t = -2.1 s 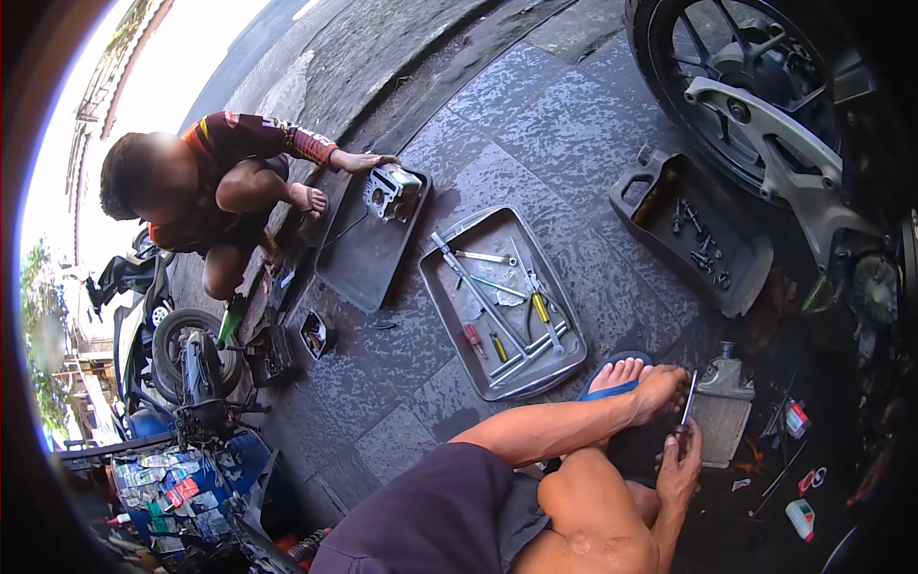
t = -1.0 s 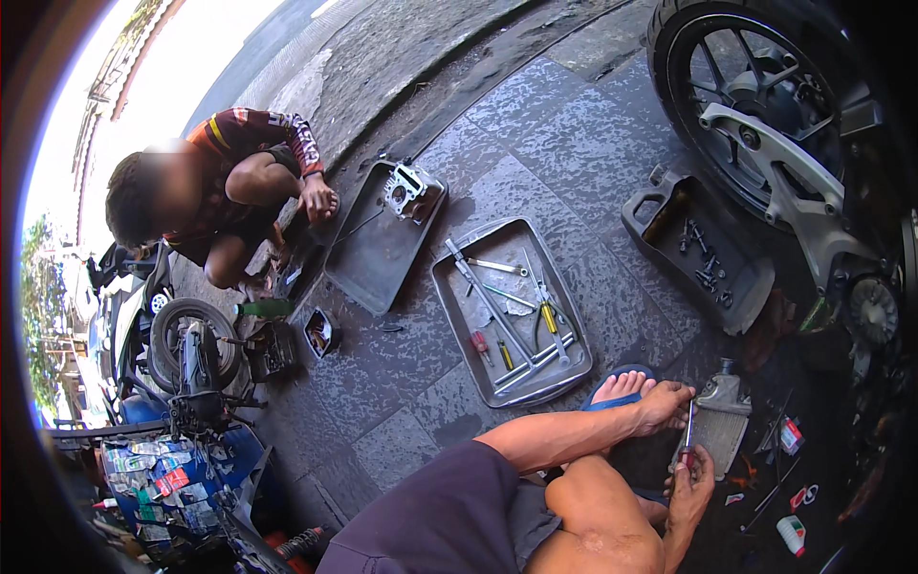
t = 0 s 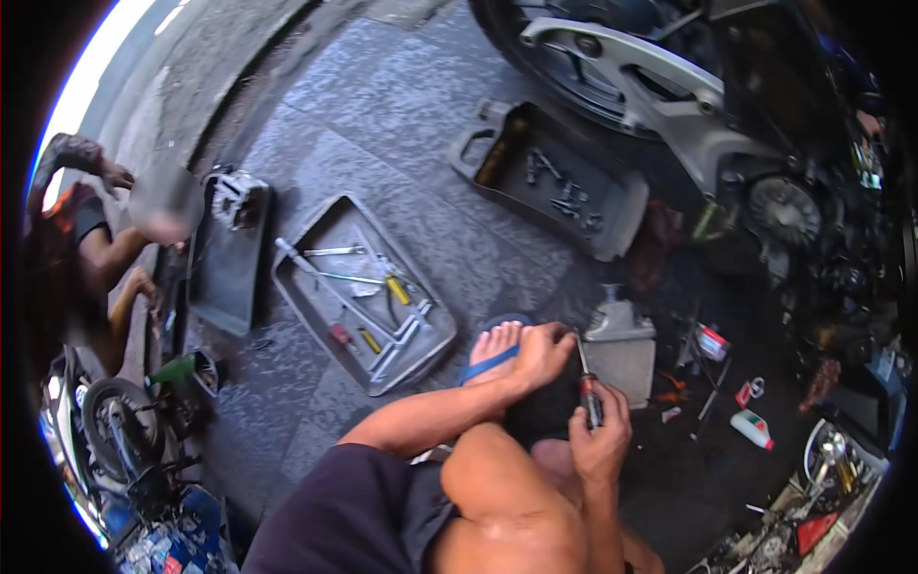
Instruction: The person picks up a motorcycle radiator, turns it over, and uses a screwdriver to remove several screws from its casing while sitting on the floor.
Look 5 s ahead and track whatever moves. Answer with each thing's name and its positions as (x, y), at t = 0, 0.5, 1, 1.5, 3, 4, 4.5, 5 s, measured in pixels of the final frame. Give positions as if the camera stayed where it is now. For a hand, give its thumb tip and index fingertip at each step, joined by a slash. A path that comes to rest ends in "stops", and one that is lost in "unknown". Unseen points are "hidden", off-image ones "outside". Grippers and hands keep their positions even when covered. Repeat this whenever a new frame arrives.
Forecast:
motorcycle radiator: (620, 352) (620, 352) (620, 352) (605, 364) (660, 398) (675, 446) stops
red and black handled screwdriver: (588, 385) (621, 349) (624, 324) (616, 335) (625, 461) (614, 467) (610, 464) (620, 467)
left hand: (574, 335)/(571, 335) (590, 329)/(593, 324) (590, 324)/(592, 323) (606, 347)/(595, 326) (622, 418)/(630, 380) (610, 426)/(612, 386) stops
right hand: (587, 412)/(600, 385) (626, 365)/(632, 344) (628, 327)/(635, 316) (623, 345)/(626, 320) (636, 482)/(632, 465) (608, 487)/(619, 474) (612, 484)/(596, 479) (610, 489)/(628, 472)

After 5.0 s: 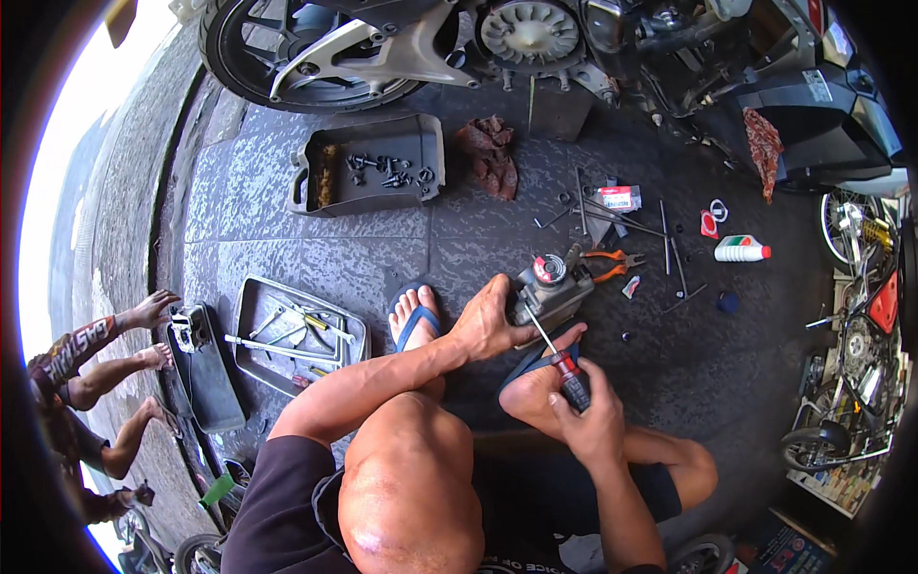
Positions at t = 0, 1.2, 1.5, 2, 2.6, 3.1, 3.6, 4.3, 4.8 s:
motorcycle radiator: (552, 296) (556, 294) (558, 293) (565, 292) (582, 304) (575, 298) (573, 298) (562, 297) (557, 304)
red and black handled screwdriver: (561, 360) (556, 362) (560, 364) (555, 361) (605, 351) (597, 332) (597, 325) stops
left hand: (534, 332)/(509, 295) (534, 333)/(507, 299) (537, 332)/(513, 297) (535, 333)/(509, 296) (544, 308)/(527, 254) (536, 297)/(533, 255) (537, 298)/(532, 255) (542, 300)/(538, 255) (540, 301)/(531, 257)
right hand: (561, 386)/(579, 360) (554, 391)/(574, 360) (573, 378)/(557, 374) (554, 380)/(566, 363) (606, 372)/(605, 363) (601, 349)/(600, 335) (600, 340)/(599, 326) (605, 341)/(608, 322) (625, 345)/(637, 334)

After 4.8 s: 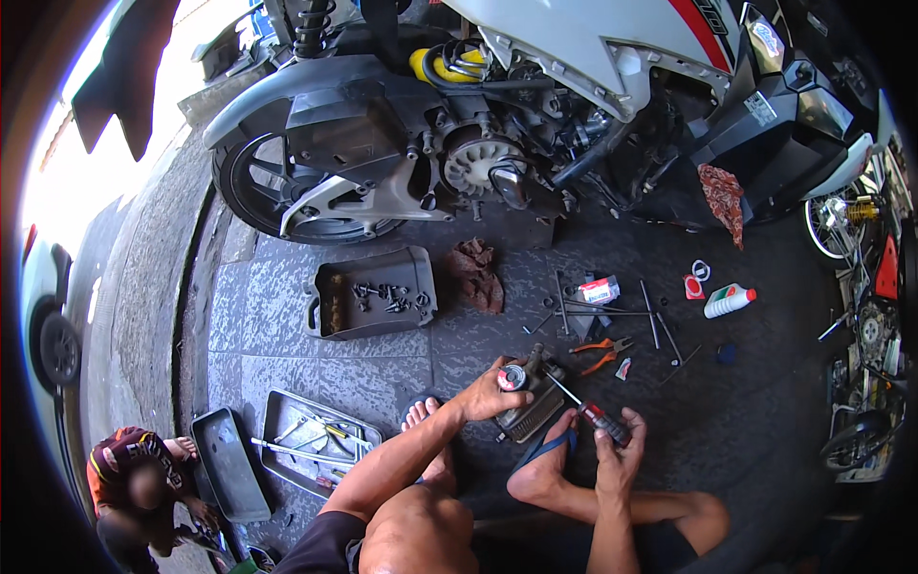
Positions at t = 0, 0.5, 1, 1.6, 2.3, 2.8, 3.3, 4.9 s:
motorcycle radiator: (531, 403) (531, 403) (533, 403) (531, 403) (532, 398) (526, 410) (527, 408) (478, 377)
left hand: (530, 399)/(521, 361) (521, 400)/(516, 363) (518, 400)/(515, 362) (521, 400)/(513, 362) (525, 402)/(523, 365) (533, 403)/(528, 363) (533, 402)/(529, 365) (498, 415)/(487, 394)
right hand: (612, 424)/(623, 412) (606, 424)/(625, 408) (605, 426)/(615, 411) (577, 436)/(594, 409) (573, 391)/(579, 379) (549, 371)/(550, 368) (551, 367)/(554, 365) (524, 413)/(519, 407)

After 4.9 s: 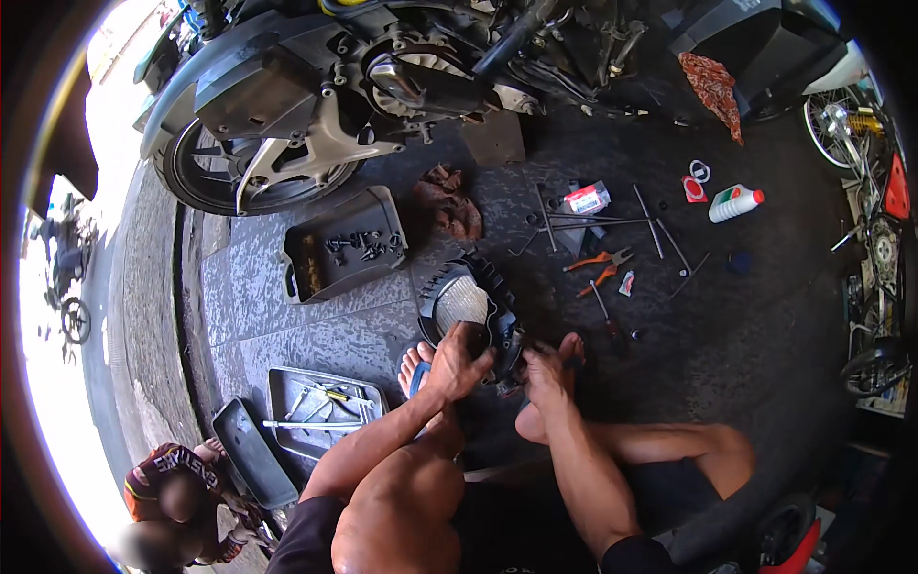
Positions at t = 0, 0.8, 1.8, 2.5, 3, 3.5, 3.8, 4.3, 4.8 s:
motorcycle radiator: (466, 313) (468, 320) (495, 326) (480, 315) (480, 315) (480, 315) (480, 315) (490, 324) (501, 322)
small metal screw: hidden hidden hidden (452, 347) (459, 359) (452, 359) (472, 335) (481, 304) (473, 291)
left hand: (493, 352)/(479, 330) (463, 341)/(456, 324) (440, 328)/(452, 331) (414, 331)/(424, 332) (452, 355)/(465, 357) (445, 354)/(453, 352) (396, 335)/(387, 332) (446, 301)/(448, 301) (454, 296)/(456, 279)
right hand: (526, 344)/(522, 338) (507, 339)/(504, 328) (525, 345)/(519, 343) (451, 349)/(450, 342) (455, 364)/(455, 356) (459, 358)/(459, 350) (476, 339)/(477, 335) (483, 306)/(481, 301) (479, 290)/(474, 285)

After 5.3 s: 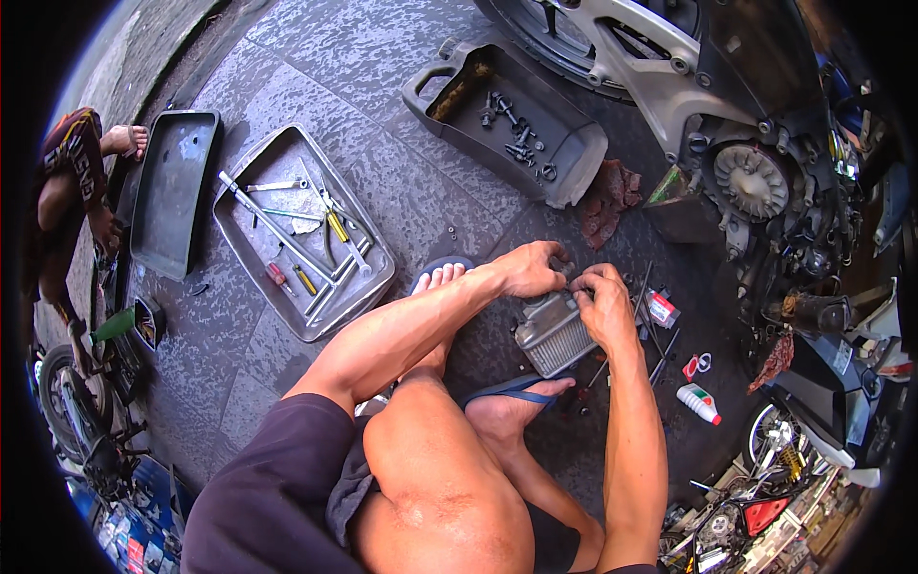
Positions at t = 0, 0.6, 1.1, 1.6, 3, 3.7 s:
red and black handled screwdriver: (588, 387) (588, 387) (589, 390) (605, 372) (597, 357) (608, 361)
right hand: (580, 294)/(578, 287) (614, 341)/(619, 335) (574, 394)/(592, 395) (603, 398)/(619, 369) (597, 379)/(612, 354) (624, 378)/(634, 366)

